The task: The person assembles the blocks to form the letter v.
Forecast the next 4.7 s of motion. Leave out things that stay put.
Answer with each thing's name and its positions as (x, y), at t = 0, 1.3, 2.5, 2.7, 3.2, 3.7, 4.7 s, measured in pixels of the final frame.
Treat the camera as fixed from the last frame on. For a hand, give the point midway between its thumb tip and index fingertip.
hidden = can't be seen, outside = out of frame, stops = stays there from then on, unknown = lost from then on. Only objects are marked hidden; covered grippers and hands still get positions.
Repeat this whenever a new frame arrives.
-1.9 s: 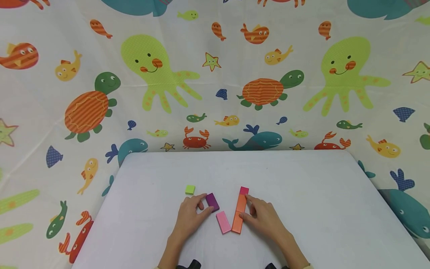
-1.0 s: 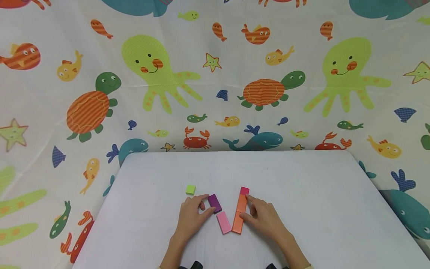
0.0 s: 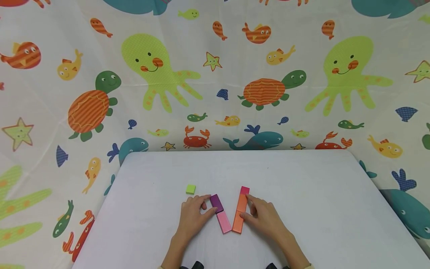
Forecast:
left hand: (210, 204) (211, 205) (210, 204) (209, 203) (205, 199) (195, 194) (188, 193)

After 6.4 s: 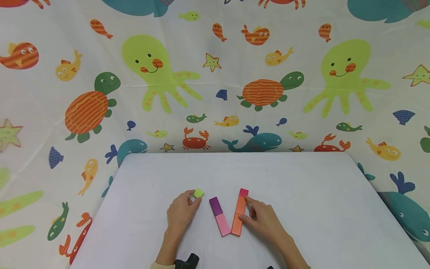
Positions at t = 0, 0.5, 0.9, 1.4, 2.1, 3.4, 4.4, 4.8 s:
small lime green square block: (198, 194) (199, 194) (200, 193) (207, 194) (210, 193) stops
left hand: (192, 196) (192, 196) (194, 195) (201, 194) (203, 194) stops

